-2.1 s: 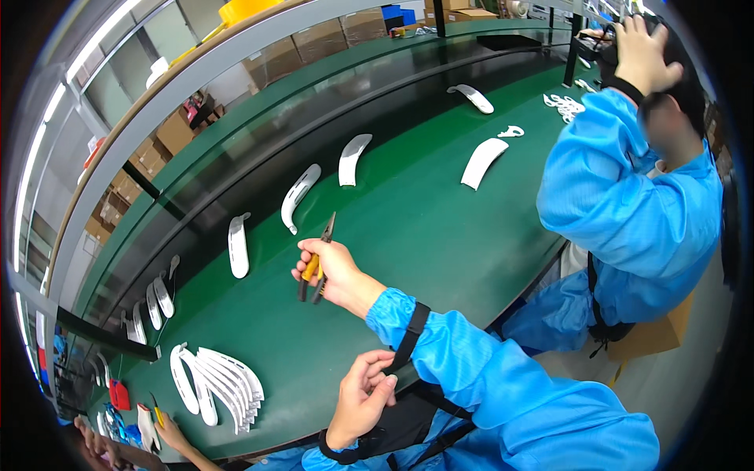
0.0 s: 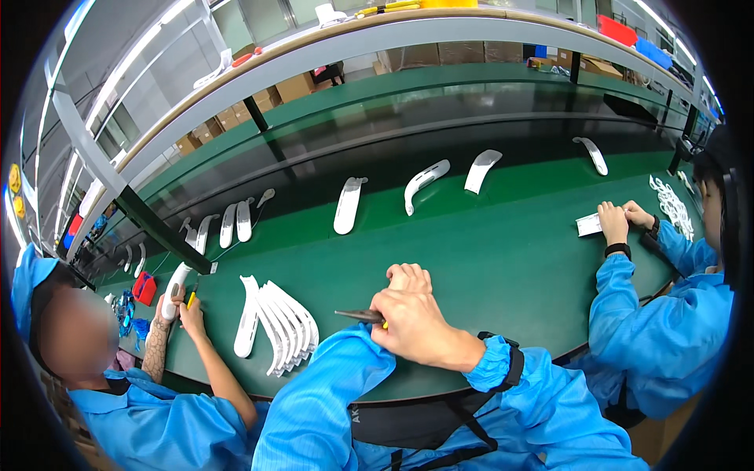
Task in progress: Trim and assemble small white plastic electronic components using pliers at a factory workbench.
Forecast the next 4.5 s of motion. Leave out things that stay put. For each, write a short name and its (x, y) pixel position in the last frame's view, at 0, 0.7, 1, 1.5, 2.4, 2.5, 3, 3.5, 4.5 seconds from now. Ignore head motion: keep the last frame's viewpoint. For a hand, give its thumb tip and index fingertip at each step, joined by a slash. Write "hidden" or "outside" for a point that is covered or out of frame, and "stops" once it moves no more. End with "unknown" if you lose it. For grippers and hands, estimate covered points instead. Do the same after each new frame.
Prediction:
yellow-handled pliers: (371, 317) (403, 320) (404, 314) (391, 311) (437, 200) (440, 200) (439, 187) (468, 265) (461, 289)
curved white plastic shell: (423, 181) (423, 181) (423, 181) (423, 181) (440, 183) (444, 184) (435, 177) (440, 183) (440, 183)
curved white plastic shell with grille: (299, 310) (299, 310) (299, 310) (299, 310) (299, 310) (299, 310) (299, 310) (299, 310) (397, 351)
left hand: (408, 284)/(406, 281) (390, 228)/(395, 225) (359, 217)/(359, 210) (356, 249)/(355, 242) (377, 319)/(383, 320) (379, 322)/(380, 323) (380, 318)/(379, 319) (344, 323)/(339, 316) (362, 377)/(364, 377)
right hand: (377, 324)/(382, 313) (379, 336)/(382, 310) (379, 337)/(383, 312) (375, 327)/(382, 321) (438, 209)/(441, 207) (441, 210)/(444, 208) (444, 194)/(440, 190) (456, 273)/(457, 271) (452, 298)/(449, 294)

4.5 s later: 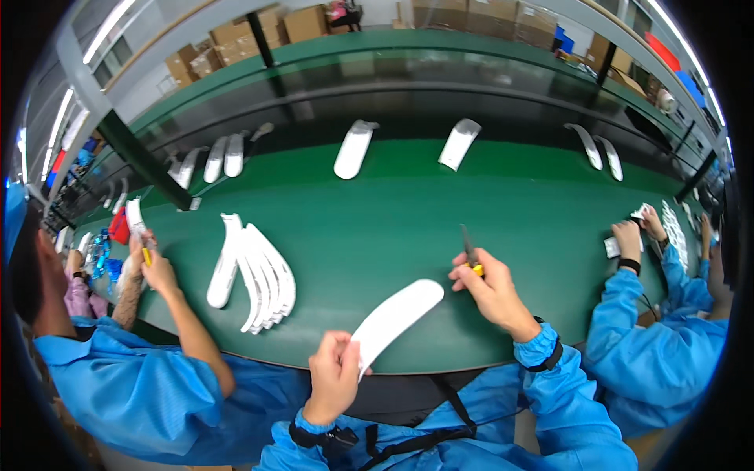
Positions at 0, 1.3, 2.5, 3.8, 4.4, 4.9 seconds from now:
yellow-handled pliers: (472, 259) (486, 301) (455, 354) (445, 344) (476, 340) (464, 357)
curved white plastic shell with grille: (395, 318) (432, 369) (438, 370) stops
left hand: (352, 343)/(354, 343) (407, 369)/(460, 383) (419, 374)/(458, 383) (419, 372)/(455, 373) (418, 376)/(462, 382) (424, 382)/(454, 381)
right hand: (462, 267)/(458, 263) (471, 298)/(468, 307) (439, 351)/(441, 364) (427, 338)/(429, 351) (466, 332)/(459, 349) (454, 350)/(456, 363)

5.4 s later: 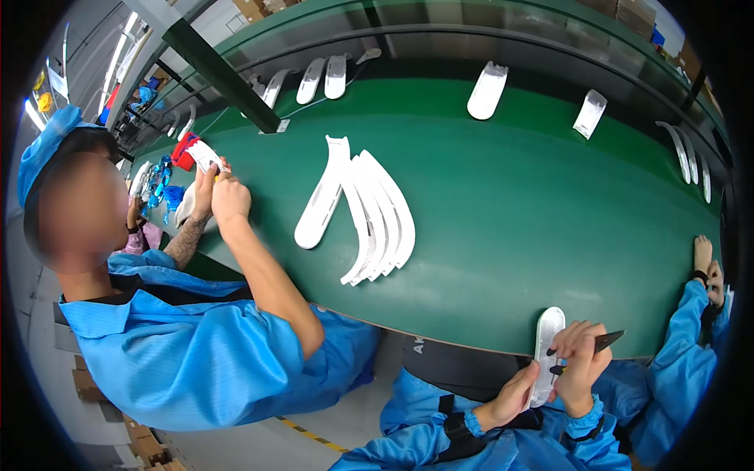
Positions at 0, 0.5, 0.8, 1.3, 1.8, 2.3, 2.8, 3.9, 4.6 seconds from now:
yellow-handled pliers: (591, 346) (602, 331) (598, 333) (600, 323) (617, 327) (585, 334) (588, 321) (626, 299) (621, 297)
curved white plastic shell with grille: (545, 353) (536, 351) (536, 355) (535, 354) (533, 356) (533, 355) (538, 353) (531, 333) (535, 327)
left hand: (527, 362)/(555, 366) (519, 359)/(551, 370) (519, 360)/(551, 371) (516, 361)/(552, 363) (513, 357)/(549, 363) (513, 355)/(546, 359) (527, 376)/(544, 372) (523, 379)/(527, 365) (523, 372)/(525, 367)
right hand: (589, 330)/(578, 343) (607, 313)/(588, 336) (601, 317)/(582, 339) (600, 309)/(582, 331) (601, 322)/(584, 341) (584, 319)/(570, 340) (576, 310)/(565, 326) (614, 294)/(614, 280) (611, 288)/(601, 290)

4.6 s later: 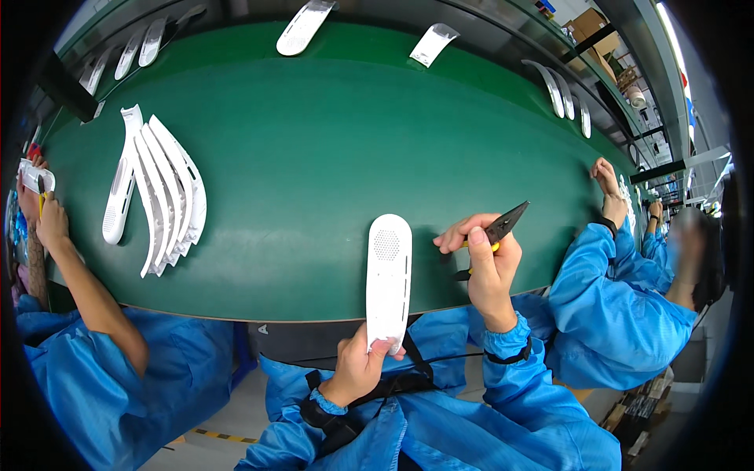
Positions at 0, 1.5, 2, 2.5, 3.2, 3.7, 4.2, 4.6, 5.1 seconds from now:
yellow-handled pliers: (491, 235) (446, 328) (454, 324) (447, 299) (460, 303) (445, 300) (431, 306) (428, 317) (493, 300)
curved white plastic shell with grille: (389, 281) (397, 271) (398, 272) (397, 272) (396, 276) (398, 273) (404, 267) (404, 266) (388, 282)
right hand: (475, 227)/(462, 230) (412, 319)/(410, 329) (434, 312)/(425, 324) (423, 292)/(416, 306) (437, 295)/(424, 308) (422, 290)/(415, 307) (408, 295)/(402, 309) (394, 308)/(395, 319) (464, 298)/(457, 297)

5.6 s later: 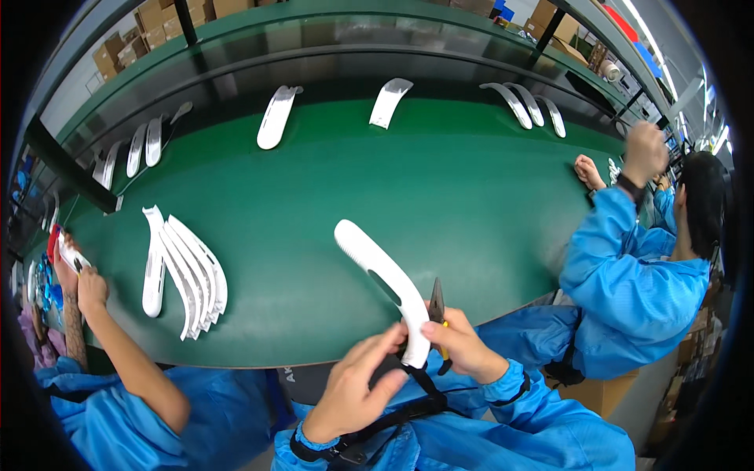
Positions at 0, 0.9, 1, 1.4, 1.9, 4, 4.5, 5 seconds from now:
yellow-handled pliers: (438, 318) (450, 325) (450, 326) (461, 295) (495, 215) (399, 213) (403, 213) (411, 215)
curved white plastic shell with grille: (390, 278) (380, 308) (380, 306) (399, 262) (567, 171) stops
left hand: (399, 374)/(378, 313) (375, 338)/(386, 292) (382, 342)/(398, 301) (362, 334)/(372, 300) (341, 315)/(347, 296) unknown
right hand: (419, 324)/(401, 310) (449, 340)/(410, 347) (447, 343)/(408, 348) (449, 295)/(427, 296) (486, 200)/(478, 196) (407, 222)/(413, 215) (411, 223)/(417, 216) (417, 228)/(422, 216)

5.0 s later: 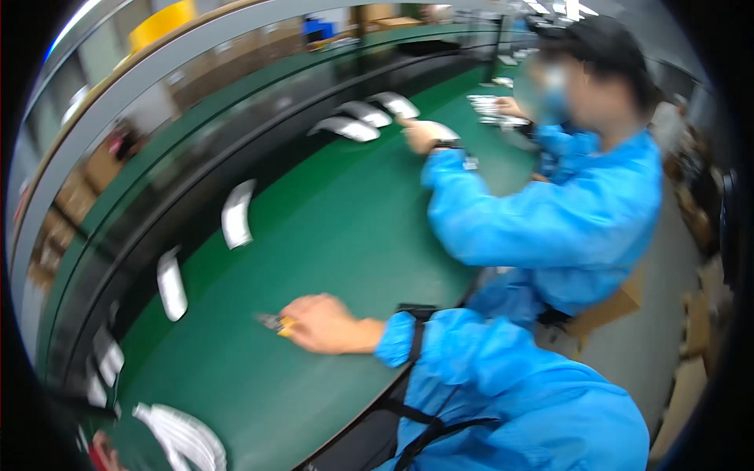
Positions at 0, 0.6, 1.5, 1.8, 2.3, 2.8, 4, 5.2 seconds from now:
yellow-handled pliers: (280, 325) (307, 333) (360, 317) (388, 344) (331, 376) (318, 393) (322, 380) (312, 419)
curved white plastic shell with grille: (198, 429) (196, 420) (268, 391) (309, 388) (346, 403) (355, 408) (355, 423) (357, 422)
right hand: (293, 332)/(291, 319) (316, 346)/(312, 323) (358, 302)/(339, 319) (386, 351)/(374, 352) (322, 392)/(328, 385) (322, 403)/(315, 386) (310, 386)/(319, 391) (295, 425)/(313, 431)

